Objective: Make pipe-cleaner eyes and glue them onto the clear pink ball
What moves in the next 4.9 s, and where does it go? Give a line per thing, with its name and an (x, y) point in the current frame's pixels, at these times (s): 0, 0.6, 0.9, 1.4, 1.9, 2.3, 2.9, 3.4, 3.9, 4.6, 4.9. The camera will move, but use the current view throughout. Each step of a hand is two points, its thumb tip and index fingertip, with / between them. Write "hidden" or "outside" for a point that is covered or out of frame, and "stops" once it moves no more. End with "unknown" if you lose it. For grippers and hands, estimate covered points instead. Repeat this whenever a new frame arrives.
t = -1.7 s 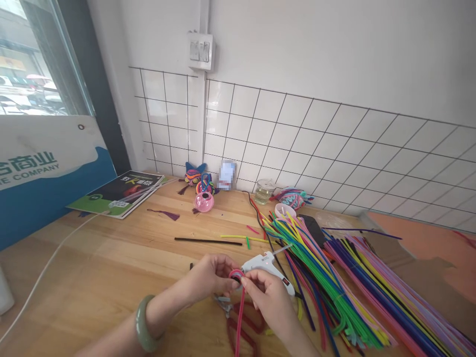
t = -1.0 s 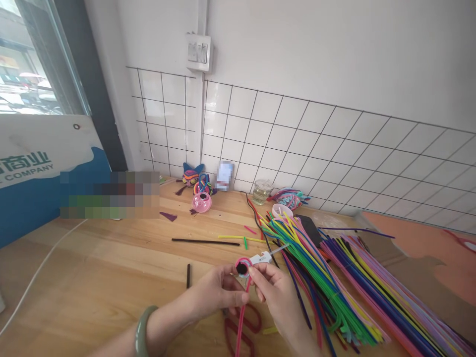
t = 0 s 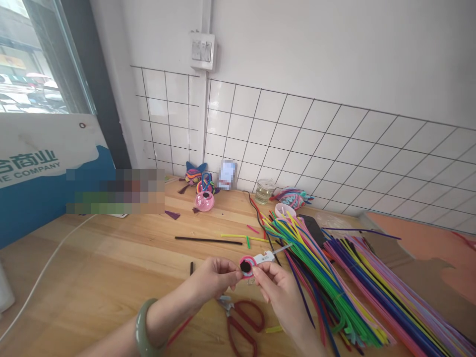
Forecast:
left hand: (250, 273)/(241, 283) (250, 278)/(239, 286) (250, 277)/(239, 287) (248, 275)/(237, 289) (249, 277)/(236, 291) (246, 271)/(243, 283) (247, 269)/(247, 279) (248, 270)/(242, 283) (249, 270)/(245, 281) (248, 268)/(242, 280) (248, 269)/(240, 282)
right hand: (253, 266)/(257, 282) (251, 268)/(256, 284) (251, 268)/(255, 284) (251, 270)/(255, 285) (250, 270)/(252, 283) (253, 265)/(248, 277) (247, 268)/(246, 279) (247, 268)/(248, 281) (247, 267)/(250, 283) (247, 266)/(249, 282) (247, 266)/(247, 280)

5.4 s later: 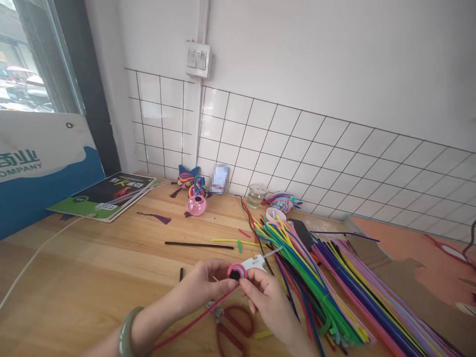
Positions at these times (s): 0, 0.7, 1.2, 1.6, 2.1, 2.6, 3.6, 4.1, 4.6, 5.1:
pink and black coiled pipe-cleaner eye: (237, 273) (228, 278) (225, 293) (224, 287) (225, 287) (219, 278) (203, 257) (196, 252) (194, 256) (194, 263)
white hot glue gun: (256, 264) (256, 264) (256, 264) (256, 264) (256, 264) (256, 264) (249, 270) (260, 254) (246, 276) (235, 286)
left hand: (239, 284)/(242, 277) (238, 277)/(234, 282) (237, 288)/(236, 265) (234, 278)/(232, 258) (236, 284)/(233, 259) (226, 272)/(227, 250) (214, 253)/(214, 238) (205, 248)/(207, 235) (202, 256)/(206, 241) (204, 260)/(208, 245)
right hand: (239, 277)/(241, 290) (231, 286)/(230, 296) (229, 300)/(235, 310) (228, 292)/(229, 302) (226, 290)/(230, 302) (221, 291)/(227, 305) (255, 272)/(257, 283) (260, 264)/(259, 259) (245, 287)/(244, 293) (237, 298)/(241, 298)

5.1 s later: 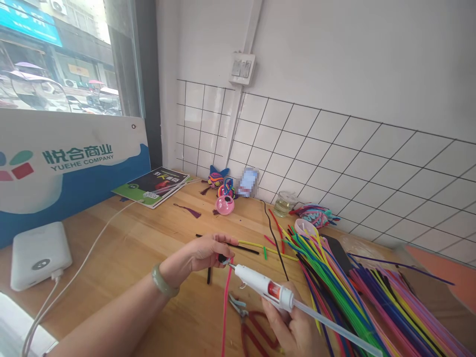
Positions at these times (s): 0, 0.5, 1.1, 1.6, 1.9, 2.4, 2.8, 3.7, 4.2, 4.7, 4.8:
white hot glue gun: (266, 289) (266, 287) (265, 287) (264, 287) (265, 287) (264, 289) (265, 289) (263, 290) (267, 289) (287, 279) (284, 277)
right hand: (266, 301)/(269, 303) (266, 300)/(268, 301) (266, 301)/(268, 301) (265, 303)/(268, 301) (266, 304)/(267, 300) (265, 303)/(267, 300) (265, 303)/(267, 301) (265, 305)/(266, 301) (266, 303)/(268, 298) (289, 285)/(280, 299) (287, 278)/(281, 292)

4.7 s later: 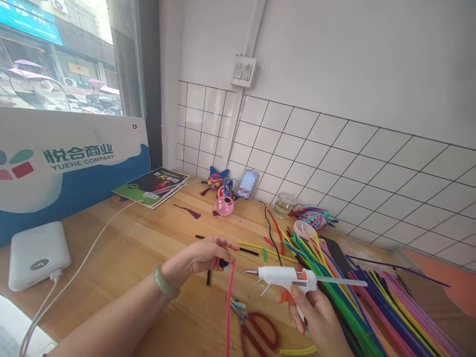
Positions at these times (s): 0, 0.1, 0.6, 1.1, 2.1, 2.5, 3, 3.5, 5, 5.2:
pink and black coiled pipe-cleaner eye: (226, 262) (226, 262) (229, 265) (237, 265) (246, 275) (247, 275) (248, 276) (249, 277) (263, 277) (262, 277)
white hot glue gun: (287, 281) (284, 278) (265, 277) (275, 279) stops
left hand: (235, 262)/(239, 250) (235, 261)/(238, 249) (239, 264)/(243, 250) (249, 261)/(248, 249) (256, 269)/(252, 256) (257, 269)/(252, 257) (258, 271)/(253, 259) (259, 274)/(254, 262) (257, 262)/(260, 280) (259, 263)/(260, 281)
right hand: (288, 287)/(280, 300) (286, 280)/(281, 294) (270, 278)/(270, 296) (250, 288)/(241, 294) (243, 283)/(240, 290) (245, 282)/(240, 290) (243, 284)/(240, 293) (244, 286)/(240, 295) (259, 284)/(252, 292) (257, 285)/(250, 293)

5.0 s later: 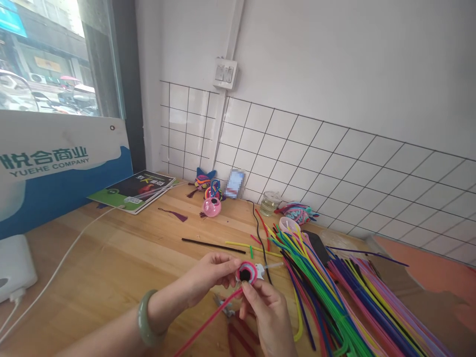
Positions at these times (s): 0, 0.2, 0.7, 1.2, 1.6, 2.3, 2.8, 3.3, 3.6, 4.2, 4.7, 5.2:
pink and black coiled pipe-cleaner eye: (247, 274) (245, 275) (244, 276) (254, 268) (241, 278) (228, 303) (227, 304) (229, 304) (230, 301) (229, 292) (228, 279) (228, 279)
left hand: (241, 260)/(244, 278) (243, 261)/(244, 278) (242, 266)/(244, 280) (250, 279)/(255, 276) (246, 277)/(248, 279) (242, 302)/(237, 302) (240, 298)/(244, 294) (243, 303)/(238, 303) (245, 302)/(238, 303) (243, 291)/(236, 296) (242, 278)/(234, 283) (242, 277)/(235, 285)
right hand: (243, 282)/(237, 290) (241, 283)/(235, 292) (240, 284)/(234, 292) (249, 277)/(246, 290) (237, 286)/(233, 301) (226, 310)/(230, 322) (229, 315)/(237, 325) (229, 311)/(238, 323) (228, 309)/(235, 322) (230, 298)/(231, 312) (230, 297)/(230, 316) (227, 299)/(228, 314)

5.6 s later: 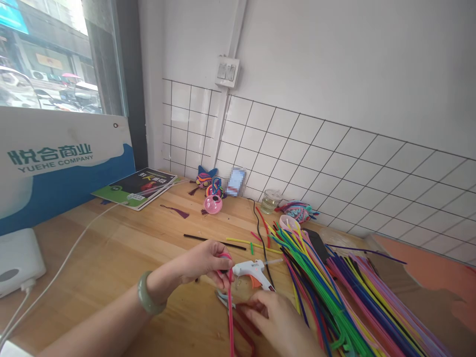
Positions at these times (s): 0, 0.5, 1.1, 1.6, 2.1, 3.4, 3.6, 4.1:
pink and black coiled pipe-cleaner eye: (225, 267) (219, 253) (216, 262) (221, 284) (220, 295) (214, 306) (214, 298) (210, 253)
red-handled scissors: (239, 324) (236, 317) (253, 312) (249, 329) (250, 336) (244, 338) (244, 333) (247, 310)
left hand: (237, 266)/(232, 275) (229, 253)/(221, 256) (226, 262)/(219, 266) (230, 293)/(225, 292) (232, 306)/(227, 301) (229, 322)/(223, 313) (226, 303)/(223, 300) (221, 249)/(216, 253)
right hand: (246, 314)/(243, 316) (254, 338)/(239, 313) (256, 351)/(241, 301) (242, 350)/(240, 337) outside/(242, 343) outside outside/(243, 351) (207, 337)/(199, 337)

